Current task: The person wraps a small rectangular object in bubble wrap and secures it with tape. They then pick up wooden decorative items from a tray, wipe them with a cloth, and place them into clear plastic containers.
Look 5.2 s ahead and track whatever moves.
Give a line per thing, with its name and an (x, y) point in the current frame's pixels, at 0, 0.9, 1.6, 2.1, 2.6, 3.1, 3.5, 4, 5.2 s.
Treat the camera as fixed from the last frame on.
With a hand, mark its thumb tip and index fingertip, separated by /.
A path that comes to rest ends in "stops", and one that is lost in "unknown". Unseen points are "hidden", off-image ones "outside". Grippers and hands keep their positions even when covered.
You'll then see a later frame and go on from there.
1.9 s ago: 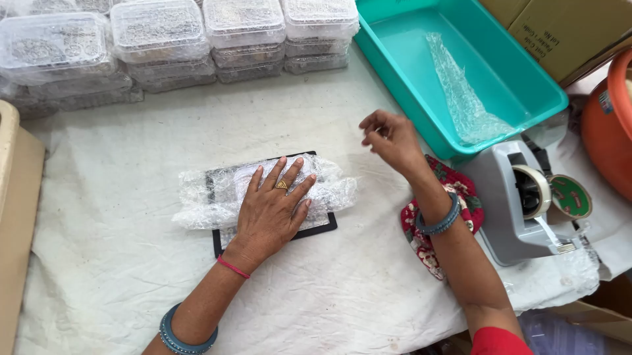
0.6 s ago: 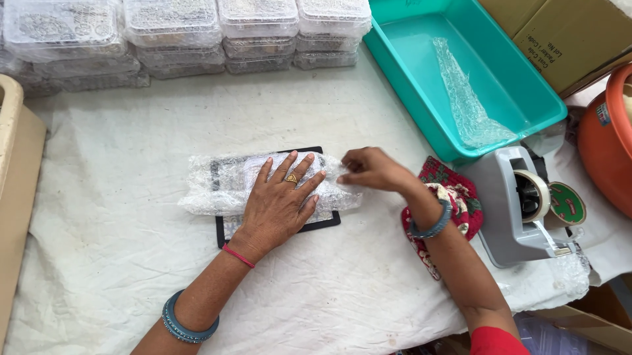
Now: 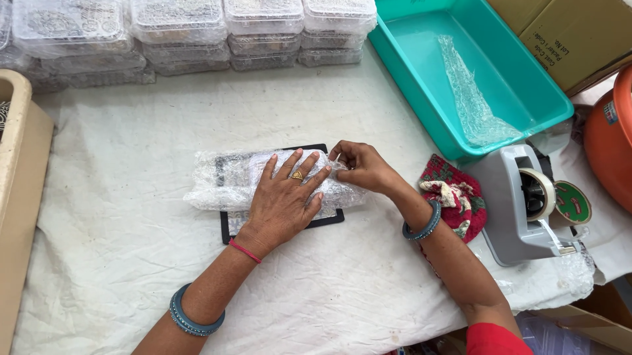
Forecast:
left hand: (321, 195)/(326, 168) (321, 193)/(328, 165) (320, 194)/(328, 168) (320, 195)/(328, 168) (320, 195)/(329, 169) (320, 192)/(327, 166) (322, 189)/(327, 165) (321, 189)/(321, 157) (326, 190)/(317, 158)
right hand: (337, 176)/(334, 161) (356, 208)/(357, 204) (362, 165)/(361, 162) (354, 184)/(345, 156) (356, 175)/(350, 155) (365, 161)/(359, 153) (360, 185)/(369, 155) (336, 175)/(341, 147) (329, 159)/(332, 155)

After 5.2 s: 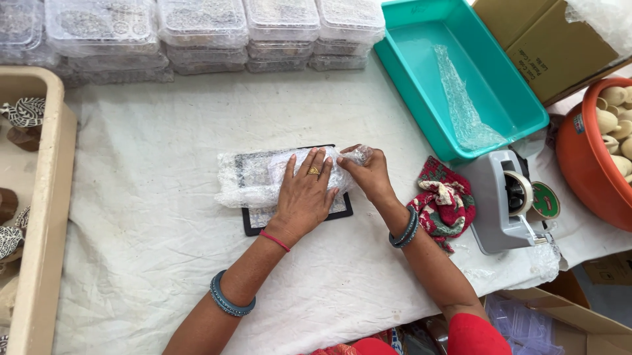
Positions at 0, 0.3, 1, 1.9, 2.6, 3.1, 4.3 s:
left hand: (337, 188)/(328, 158) (335, 192)/(322, 159) (314, 172)/(312, 168) (309, 182)/(338, 173) (311, 183)/(336, 173) (312, 183)/(335, 169) (341, 155)/(332, 160)
right hand: (338, 160)/(340, 156) (352, 160)/(347, 150) (352, 166)/(341, 145) (357, 141)/(357, 141) (346, 130)/(346, 128) (345, 156)/(348, 156) (347, 171)/(349, 150)

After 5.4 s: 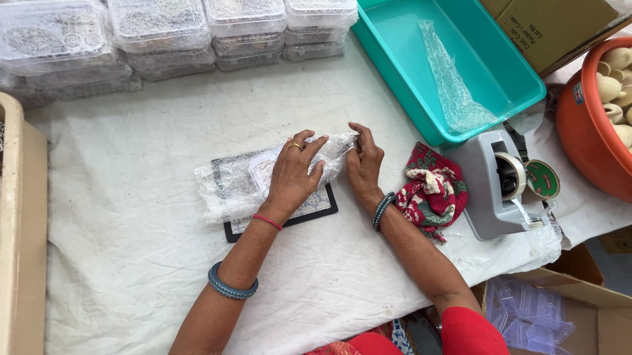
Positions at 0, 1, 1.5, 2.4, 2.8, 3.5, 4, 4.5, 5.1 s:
small box in bubble wrap: (274, 177) (268, 178) (272, 178) (268, 179) (265, 178) (265, 180) (261, 181) (262, 176) (258, 176)
left hand: (324, 164)/(325, 138) (315, 163)/(317, 122) (308, 151)/(313, 138) (307, 164)/(296, 141) (286, 142)/(289, 137) (295, 156)/(292, 142) (283, 148)/(284, 130) (284, 174)/(285, 152) (290, 180)/(286, 152)
right hand: (357, 148)/(351, 127) (320, 147)/(319, 136) (344, 173)/(349, 150) (313, 155)/(320, 137) (312, 151)/(317, 134) (309, 148)/(319, 139) (291, 188)/(294, 155) (332, 142)/(324, 132) (290, 168)/(289, 142)

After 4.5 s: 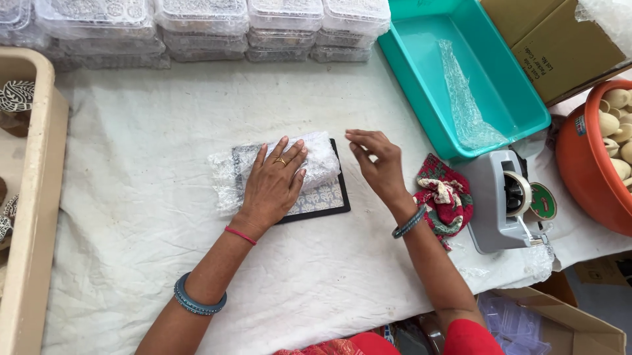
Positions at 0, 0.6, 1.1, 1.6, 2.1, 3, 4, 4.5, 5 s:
left hand: (303, 172)/(305, 151) (309, 178)/(308, 151) (313, 176)/(311, 155) (309, 173)/(305, 155) (311, 175)/(307, 156) (320, 185)/(309, 156) (278, 218)/(272, 193) (266, 195)/(268, 187) (258, 161)/(246, 127)
right hand: (352, 145)/(346, 135) (310, 167)/(310, 142) (319, 147)/(314, 132) (304, 129)/(312, 130) (326, 155)/(312, 140) (314, 162)/(303, 143) (309, 154)/(296, 148) (276, 185)/(297, 149) (277, 185)/(297, 149)

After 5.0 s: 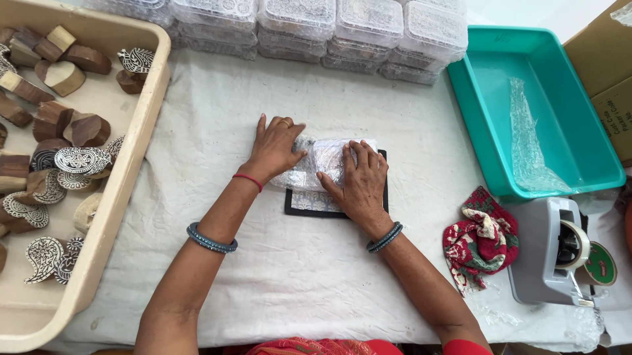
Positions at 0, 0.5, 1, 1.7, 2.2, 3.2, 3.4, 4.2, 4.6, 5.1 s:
small box in bubble wrap: (328, 165) (330, 166) (327, 167) (325, 166) (327, 165) (328, 165) (328, 164) (341, 163) stops
left hand: (307, 152)/(303, 119) (296, 156)/(303, 159) (277, 171)/(286, 147) (283, 136)/(288, 133) (294, 152)/(296, 158) (286, 158)/(279, 157) (288, 151)/(283, 152) (325, 136)/(321, 137) (327, 121)/(320, 130) (319, 168)/(312, 146)
right hand: (319, 177)/(346, 148) (318, 177)/(319, 148) (316, 179)/(309, 158) (317, 177)/(317, 148) (317, 177)/(316, 148) (319, 180)/(307, 160) (317, 180)/(306, 160) (329, 169)/(339, 139) (319, 172)/(336, 142) (329, 173)/(336, 149)

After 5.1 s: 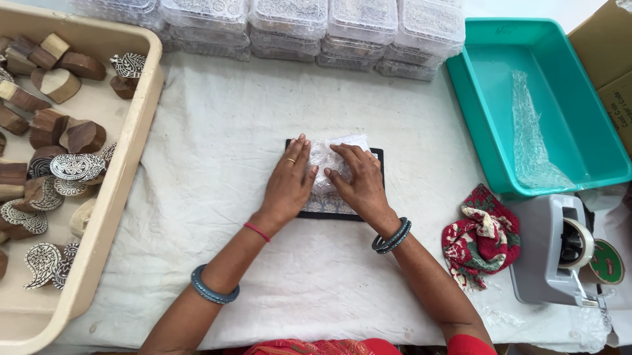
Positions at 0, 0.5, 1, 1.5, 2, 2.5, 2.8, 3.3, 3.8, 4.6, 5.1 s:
left hand: (315, 167)/(308, 145) (331, 167)/(320, 138) (331, 166)/(311, 146) (341, 187)/(320, 142) (331, 172)/(314, 135) (332, 166)/(321, 140) (333, 166)/(322, 141) (333, 166)/(323, 138) (334, 167)/(324, 138) (333, 166)/(325, 137) (332, 168)/(332, 140)
right hand: (324, 173)/(332, 148) (348, 168)/(349, 139) (349, 161)/(349, 147) (346, 158)/(345, 146) (334, 166)/(345, 152) (338, 167)/(341, 150) (360, 143)/(359, 135) (356, 157)/(357, 150) (344, 174)/(349, 155) (349, 144)/(352, 138) (345, 136)/(348, 133)

